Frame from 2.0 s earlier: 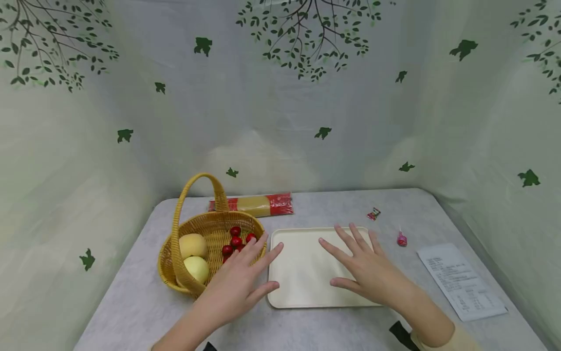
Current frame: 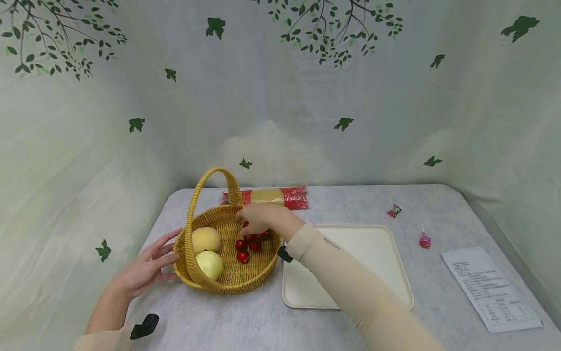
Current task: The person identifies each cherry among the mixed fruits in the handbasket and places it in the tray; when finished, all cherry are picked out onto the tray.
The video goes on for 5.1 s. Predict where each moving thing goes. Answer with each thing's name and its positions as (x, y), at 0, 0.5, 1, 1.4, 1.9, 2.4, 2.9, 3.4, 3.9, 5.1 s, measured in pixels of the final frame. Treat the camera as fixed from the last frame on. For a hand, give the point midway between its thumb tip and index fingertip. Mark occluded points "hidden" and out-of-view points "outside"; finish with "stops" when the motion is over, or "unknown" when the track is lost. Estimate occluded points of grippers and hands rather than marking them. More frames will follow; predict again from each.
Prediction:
dark red cherry: hidden hidden hidden (240, 230) (242, 222) (255, 216) (288, 215) (312, 226) (311, 238) (300, 248)
right hand: (230, 228) (226, 229) (229, 236) (231, 234) (233, 226) (246, 221) (276, 220) (300, 228) (299, 240) (286, 250)

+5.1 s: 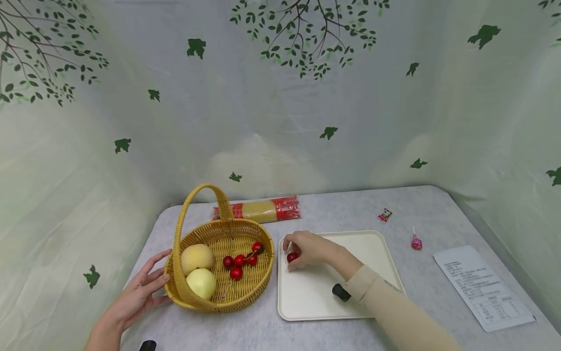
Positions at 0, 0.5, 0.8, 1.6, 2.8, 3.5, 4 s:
right hand: (278, 260) (281, 260) (280, 260) (225, 254) (210, 270) (212, 266) (214, 263)

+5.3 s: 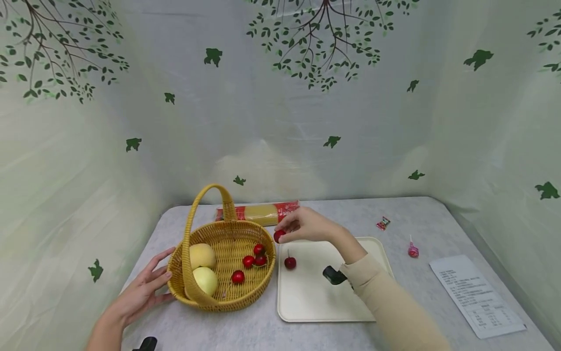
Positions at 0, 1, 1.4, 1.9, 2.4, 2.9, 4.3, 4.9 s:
dark red cherry: (280, 236) (306, 255) (304, 260) stops
right hand: (269, 238) (297, 256) (296, 261) (296, 261) (292, 248) (254, 248) (225, 270) (219, 279)

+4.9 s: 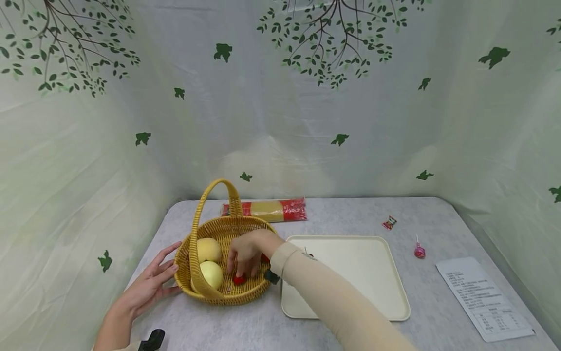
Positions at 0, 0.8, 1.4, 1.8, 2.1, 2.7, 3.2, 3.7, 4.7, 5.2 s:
red cherry: (238, 279) (234, 282) (241, 272) (241, 271) (242, 269) (252, 255) (268, 239) (291, 231) (320, 233) (328, 241)
right hand: (225, 274) (221, 281) (233, 274) (235, 275) (233, 272) (242, 257) (258, 243) (281, 236) (309, 236) (314, 243)

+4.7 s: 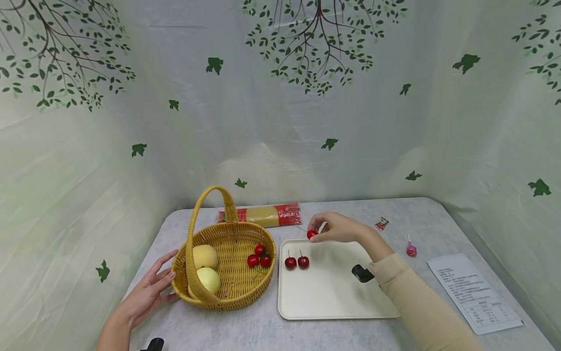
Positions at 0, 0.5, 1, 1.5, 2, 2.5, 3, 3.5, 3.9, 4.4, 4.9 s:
red cherry: (312, 234) (320, 242) (320, 253) (318, 257) stops
right hand: (302, 237) (308, 245) (307, 256) (305, 259) (306, 260) (308, 261) (296, 243) (256, 240) (238, 245) (230, 254) (228, 260)

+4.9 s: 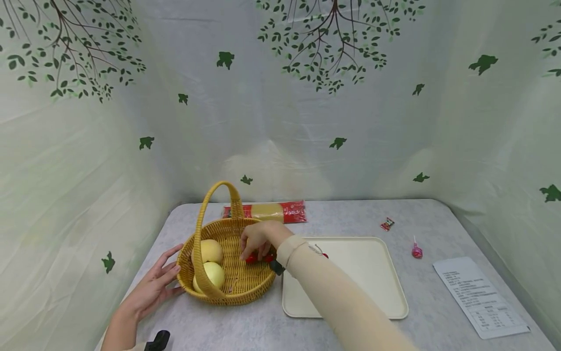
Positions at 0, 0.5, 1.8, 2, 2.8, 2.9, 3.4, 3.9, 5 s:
red cherry: (252, 258) hidden (242, 256) (245, 254) (259, 242) (262, 240) (280, 231) (305, 230) (338, 253)
right hand: (234, 256) (234, 261) (234, 259) (236, 257) (250, 245) (251, 243) (269, 237) (294, 234) (327, 256)

